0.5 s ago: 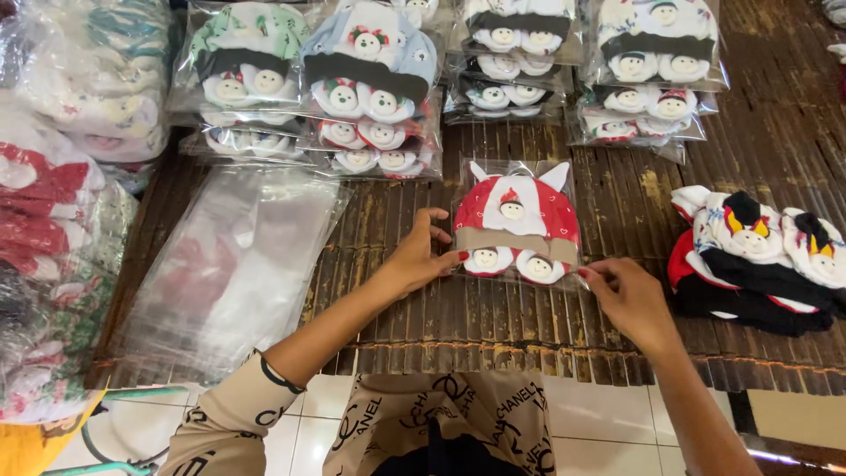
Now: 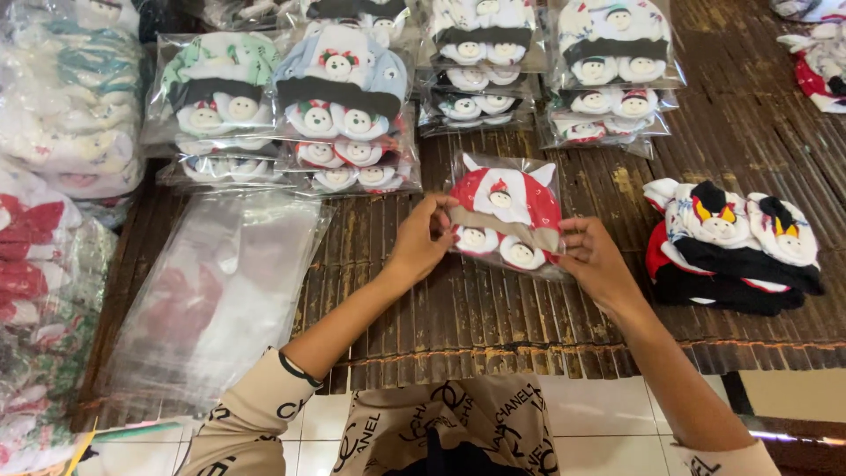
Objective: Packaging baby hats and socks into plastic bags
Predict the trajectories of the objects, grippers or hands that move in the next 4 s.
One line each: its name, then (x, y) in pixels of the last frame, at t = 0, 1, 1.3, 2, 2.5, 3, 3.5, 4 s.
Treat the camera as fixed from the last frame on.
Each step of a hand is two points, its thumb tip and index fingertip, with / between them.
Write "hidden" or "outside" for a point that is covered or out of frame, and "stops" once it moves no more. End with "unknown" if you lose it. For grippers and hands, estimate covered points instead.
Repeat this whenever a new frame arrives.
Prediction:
red and white baby hat and socks set in a clear plastic bag: (505, 216) (495, 204) (498, 211) (545, 239) (554, 217) (561, 201) (530, 187) (509, 200)
left hand: (451, 234)/(454, 204) (439, 229)/(420, 207) (444, 237)/(427, 211) (470, 254)/(474, 178) (469, 237)/(500, 199) (494, 201)/(504, 181) (474, 207)/(483, 210) (478, 261)/(508, 217)
right hand: (555, 256)/(562, 225) (556, 216)/(559, 215) (552, 235)/(549, 234) (635, 258)/(620, 209) (633, 241)/(626, 202) (646, 195)/(632, 193) (606, 219)/(603, 226) (551, 257)/(527, 221)

